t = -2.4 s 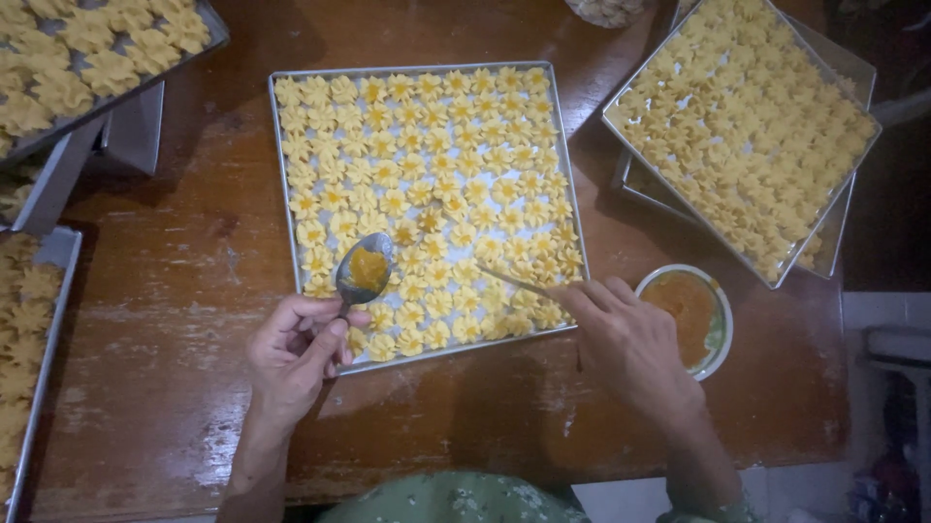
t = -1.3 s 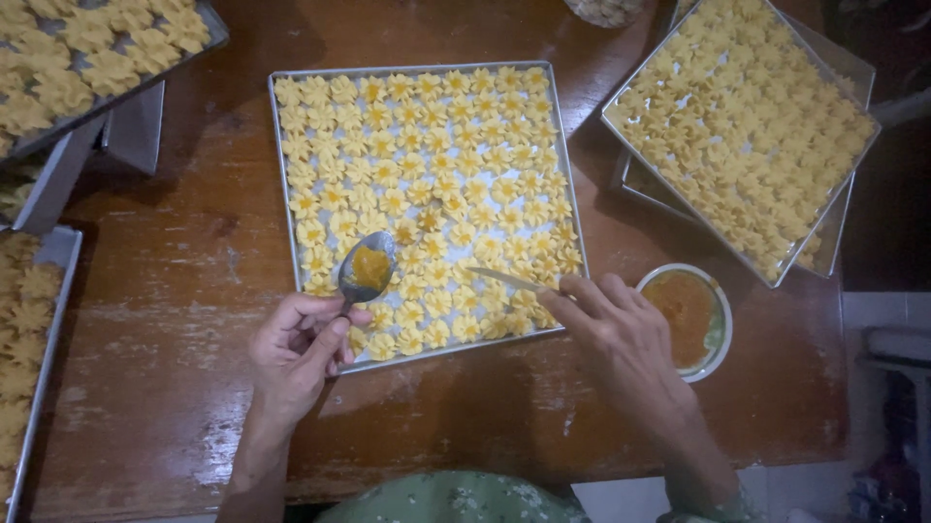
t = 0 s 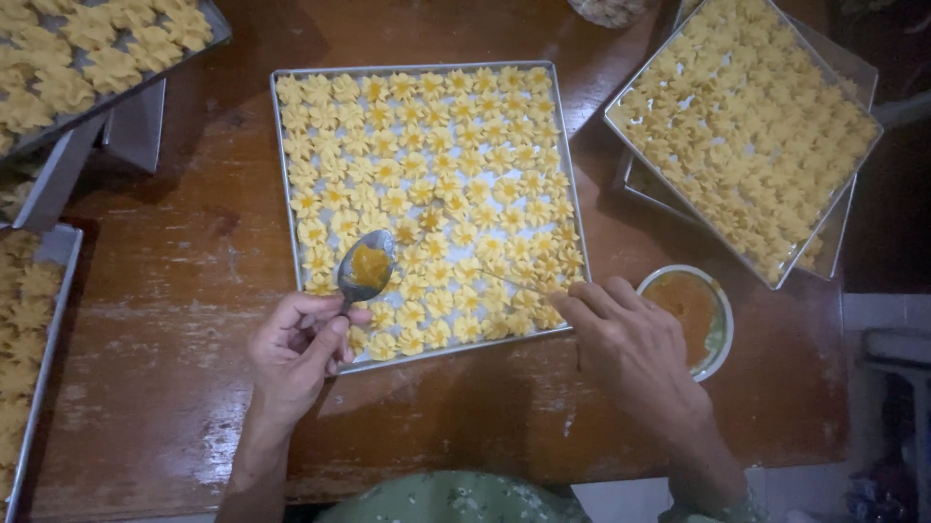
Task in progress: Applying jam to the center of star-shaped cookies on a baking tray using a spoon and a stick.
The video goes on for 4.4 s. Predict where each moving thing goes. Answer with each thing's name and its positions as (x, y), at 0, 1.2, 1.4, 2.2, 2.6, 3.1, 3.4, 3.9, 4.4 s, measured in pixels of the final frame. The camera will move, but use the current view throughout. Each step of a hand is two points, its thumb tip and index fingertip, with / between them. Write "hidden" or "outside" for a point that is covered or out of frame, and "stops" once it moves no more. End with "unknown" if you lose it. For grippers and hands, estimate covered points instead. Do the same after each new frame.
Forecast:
metal spoon: (361, 278) (276, 207) (272, 194) (273, 190) (279, 203) (287, 213) (298, 219) (292, 189) (317, 217)
small thin knife: (529, 288) (596, 196) (593, 201) (574, 199) (522, 196) (476, 197) (460, 219) (459, 183) (402, 216)
left hand: (342, 320)/(340, 301) (279, 256)/(259, 254) (275, 243)/(260, 237) (268, 238)/(255, 222) (268, 251)/(260, 235) (272, 260)/(268, 241) (279, 266)/(276, 245) (278, 242)/(271, 222) (297, 256)/(294, 257)
right hand: (578, 331)/(560, 318) (610, 242)/(618, 215) (598, 238)/(606, 212) (577, 244)/(582, 215) (556, 231)/(548, 209) (520, 228)/(506, 212) (509, 244)/(492, 235) (505, 210)/(487, 193) (472, 234)/(444, 232)

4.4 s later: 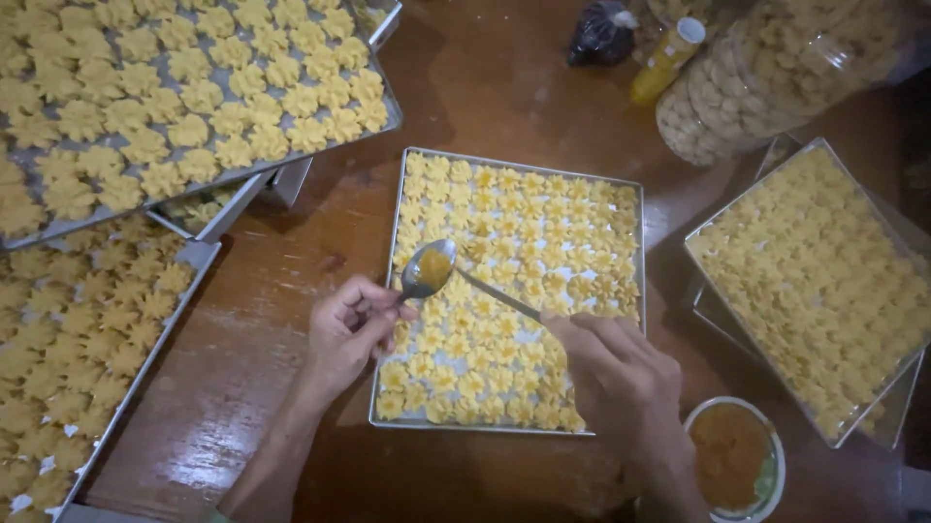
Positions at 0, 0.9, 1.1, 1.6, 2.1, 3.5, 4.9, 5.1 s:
metal spoon: (422, 279) (423, 282) (423, 281) (424, 286) (427, 287) (399, 270) stops
left hand: (396, 309)/(394, 309) (394, 314)/(396, 312) (394, 315)/(393, 313) (394, 318)/(397, 313) (398, 319)/(401, 314) (371, 306)/(375, 289) stops
right hand: (573, 333)/(548, 325) (562, 330)/(535, 318) (571, 328)/(539, 315) (575, 331)/(542, 315) (571, 328)/(540, 314) (555, 329)/(526, 313) (556, 330)/(522, 311) (565, 334)/(532, 313)

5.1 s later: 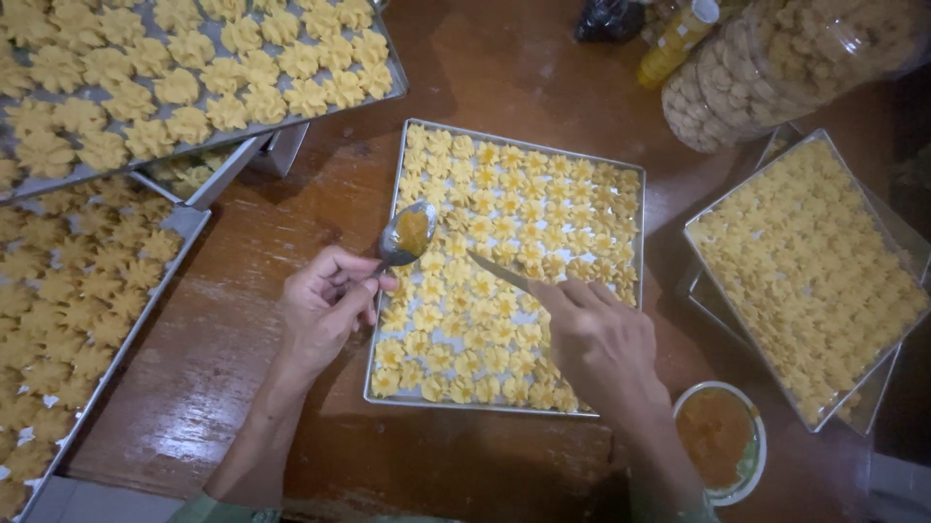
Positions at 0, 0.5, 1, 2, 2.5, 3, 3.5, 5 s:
metal spoon: (402, 244) (417, 255) (423, 263) (426, 266) (429, 268) (428, 269) (432, 271) (409, 253)
small thin knife: (511, 278) (516, 280) (510, 287) (514, 284) (509, 285) (517, 281) (520, 277) (502, 299)
left hand: (374, 283)/(378, 264) (387, 290)/(388, 284) (389, 296)/(394, 291) (394, 296)/(397, 292) (395, 299)/(399, 294) (393, 298)/(399, 294) (394, 300)/(402, 295) (379, 289)/(383, 271)
right hand: (565, 315)/(533, 294) (588, 306)/(549, 300) (583, 319)/(543, 303) (590, 318)/(548, 301) (584, 316)/(538, 300) (594, 318)/(551, 299) (587, 316)/(552, 294) (556, 334)/(528, 318)

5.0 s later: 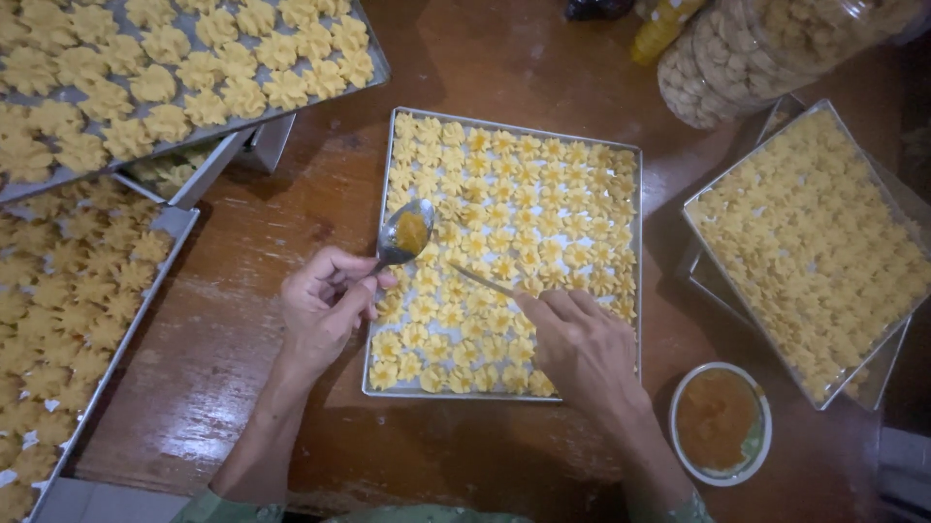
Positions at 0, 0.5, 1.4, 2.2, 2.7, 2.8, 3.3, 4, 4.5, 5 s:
metal spoon: (400, 243) (400, 241) (399, 242) (398, 240) (397, 240) (397, 240) (398, 240) (397, 238) (382, 226) (383, 230)
small thin knife: (496, 286) (502, 292) (502, 287) (501, 282) (500, 285) (500, 286) (501, 283) (500, 280) (559, 253) (629, 234)
right hand: (551, 320)/(522, 304) (558, 331)/(530, 318) (561, 325)/(526, 303) (559, 324)/(527, 301) (557, 321)/(526, 305) (559, 328)/(531, 307) (548, 307)/(526, 309) (557, 319)/(525, 303) (600, 292)/(590, 266) (656, 274)/(649, 252)

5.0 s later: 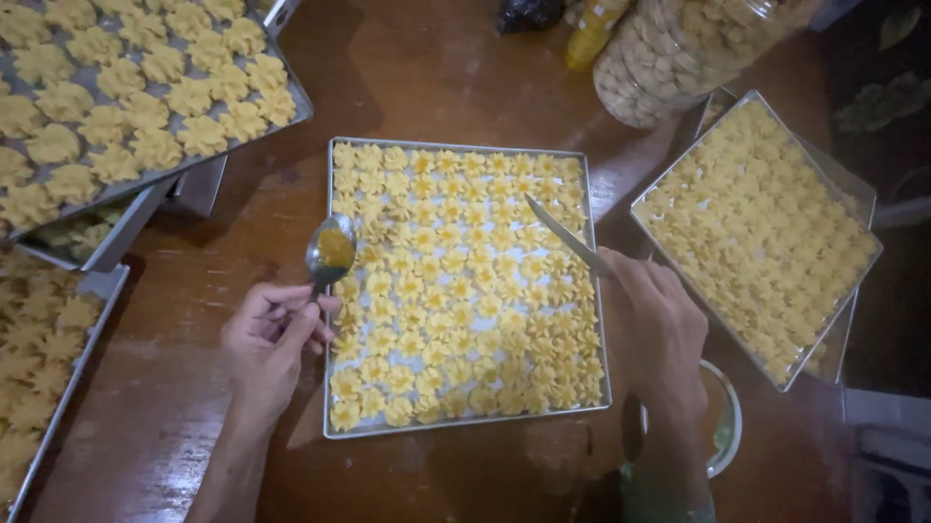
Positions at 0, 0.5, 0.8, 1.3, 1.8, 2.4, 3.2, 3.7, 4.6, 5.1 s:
metal spoon: (329, 263) (325, 261) (320, 260) (340, 271) (343, 272) (345, 275) (349, 275) (354, 278) (364, 282) (327, 265)
small thin knife: (573, 243) (563, 242) (531, 253) (426, 278) (421, 285) (425, 279) (425, 275) (426, 273) (435, 265) (439, 250)
left hand: (311, 305)/(307, 289) (309, 305)/(306, 289) (303, 303)/(300, 289) (320, 311)/(319, 307) (322, 313)/(323, 307) (326, 315)/(326, 311) (326, 316)/(327, 312) (328, 317)/(331, 314) (337, 319)/(337, 319) (310, 309)/(310, 301)
right hand: (604, 280)/(594, 259) (599, 277)/(581, 259) (576, 286)/(564, 285) (501, 298)/(464, 284) (494, 302)/(459, 297) (490, 296)/(466, 289) (486, 294)/(462, 288) (511, 296)/(462, 284) (512, 290)/(468, 278) (505, 271)/(475, 265)

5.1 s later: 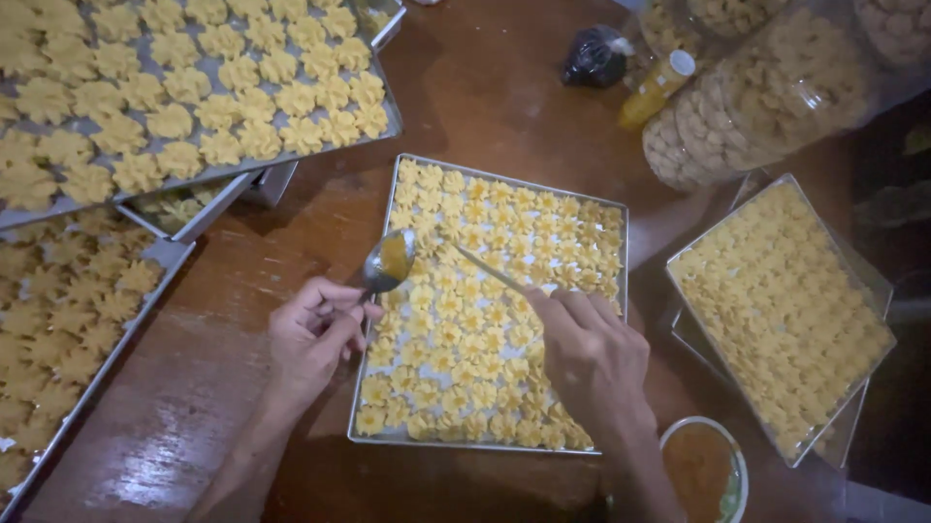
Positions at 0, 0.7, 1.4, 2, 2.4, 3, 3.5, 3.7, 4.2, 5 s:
metal spoon: (384, 270) (384, 270) (383, 269) (383, 270) (382, 268) (384, 269) (377, 260) (368, 254) (390, 270) (386, 277)
small thin knife: (499, 275) (487, 276) (495, 287) (502, 289) (498, 288) (495, 291) (571, 281) (645, 307) (648, 362) (625, 375)
left hand: (360, 310)/(362, 302) (359, 311)/(361, 294) (359, 310)/(359, 294) (358, 309)/(360, 294) (358, 308)/(358, 294) (360, 310)/(360, 294) (353, 300)/(356, 285) (349, 299)/(347, 282) (374, 308)/(365, 300) (373, 322)/(362, 313)
right hand: (560, 304)/(531, 294) (538, 314)/(517, 302) (539, 315)/(517, 302) (548, 321)/(526, 307) (545, 318)/(520, 305) (529, 320)/(517, 306) (605, 323)/(597, 303) (666, 359)/(666, 325) (649, 405)/(650, 376) (626, 420)/(624, 391)

